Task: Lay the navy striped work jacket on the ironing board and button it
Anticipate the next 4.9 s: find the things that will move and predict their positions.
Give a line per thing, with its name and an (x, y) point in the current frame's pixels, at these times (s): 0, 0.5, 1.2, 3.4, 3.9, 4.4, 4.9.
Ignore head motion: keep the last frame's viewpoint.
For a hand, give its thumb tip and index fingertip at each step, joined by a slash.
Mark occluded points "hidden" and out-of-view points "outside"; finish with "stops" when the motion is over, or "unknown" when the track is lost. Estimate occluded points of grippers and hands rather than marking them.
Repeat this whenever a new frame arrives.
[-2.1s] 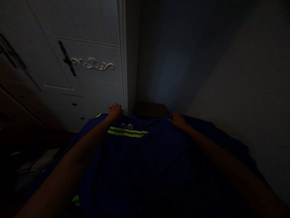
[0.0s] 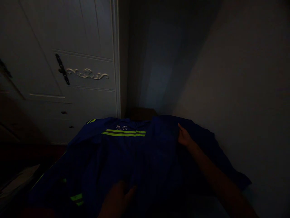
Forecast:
navy work jacket with neon stripes: (143, 160) (142, 158) (142, 157) hidden (132, 163) (141, 165) (141, 167)
left hand: (134, 186)/(130, 193) (132, 179)/(130, 179) (154, 171)/(149, 154) unknown
right hand: (176, 124)/(170, 127) (178, 127)/(180, 131) (151, 124)/(153, 121) (120, 155)/(117, 147) (141, 129)/(133, 127) (160, 163)/(155, 161) (165, 176)/(157, 163)

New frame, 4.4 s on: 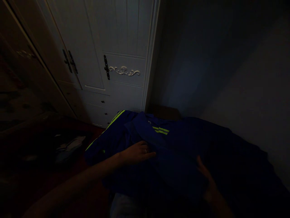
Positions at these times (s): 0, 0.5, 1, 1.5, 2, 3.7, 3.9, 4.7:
navy work jacket with neon stripes: (163, 159) (162, 161) (162, 158) (159, 151) (157, 149) (154, 148) (158, 152) (167, 158)
left hand: (146, 156)/(156, 153) (130, 134)/(125, 127) (126, 132)/(124, 135) (126, 130)/(127, 131) (119, 128)/(122, 127) (114, 132)/(112, 132) (130, 135)/(128, 129) (143, 149)/(142, 142)
right hand: (184, 162)/(177, 160) (190, 177)/(180, 163) (178, 163)/(177, 158) (142, 113)/(145, 115) (145, 113)/(146, 114) unknown

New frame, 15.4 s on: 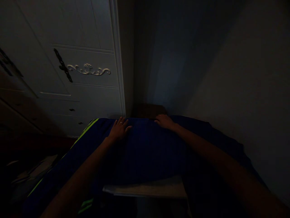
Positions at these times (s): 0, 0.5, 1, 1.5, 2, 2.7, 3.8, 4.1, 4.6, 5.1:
left hand: (130, 127)/(128, 121) (129, 121)/(129, 118) (127, 118)/(127, 117) (124, 132)/(120, 129) (96, 165)/(90, 160) (120, 158)/(114, 147) (142, 157)/(135, 146) stops
right hand: (155, 121)/(155, 120) (149, 124)/(147, 123) (147, 121)/(146, 123) (168, 126)/(167, 121) (189, 160)/(187, 158) (197, 158)/(196, 154) (201, 163)/(198, 165) (198, 163)/(196, 166) (195, 165)/(195, 167) (217, 159)/(218, 160)

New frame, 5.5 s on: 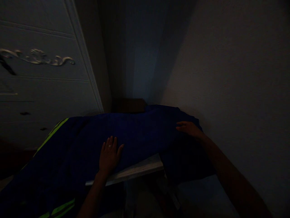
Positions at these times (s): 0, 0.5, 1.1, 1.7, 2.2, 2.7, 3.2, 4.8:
left hand: (123, 146)/(116, 138) (123, 146)/(116, 139) (123, 147)/(116, 140) (116, 147)/(114, 142) (69, 179)/(59, 178) (55, 174)/(58, 178) (47, 175)/(49, 180) (94, 168)/(93, 166)
right hand: (175, 128)/(175, 125) (143, 125)/(142, 116) (115, 126)/(115, 121) (130, 119)/(131, 116) (148, 118)/(148, 112) (170, 135)/(171, 127) (173, 137)/(175, 129) (164, 144)/(159, 141)

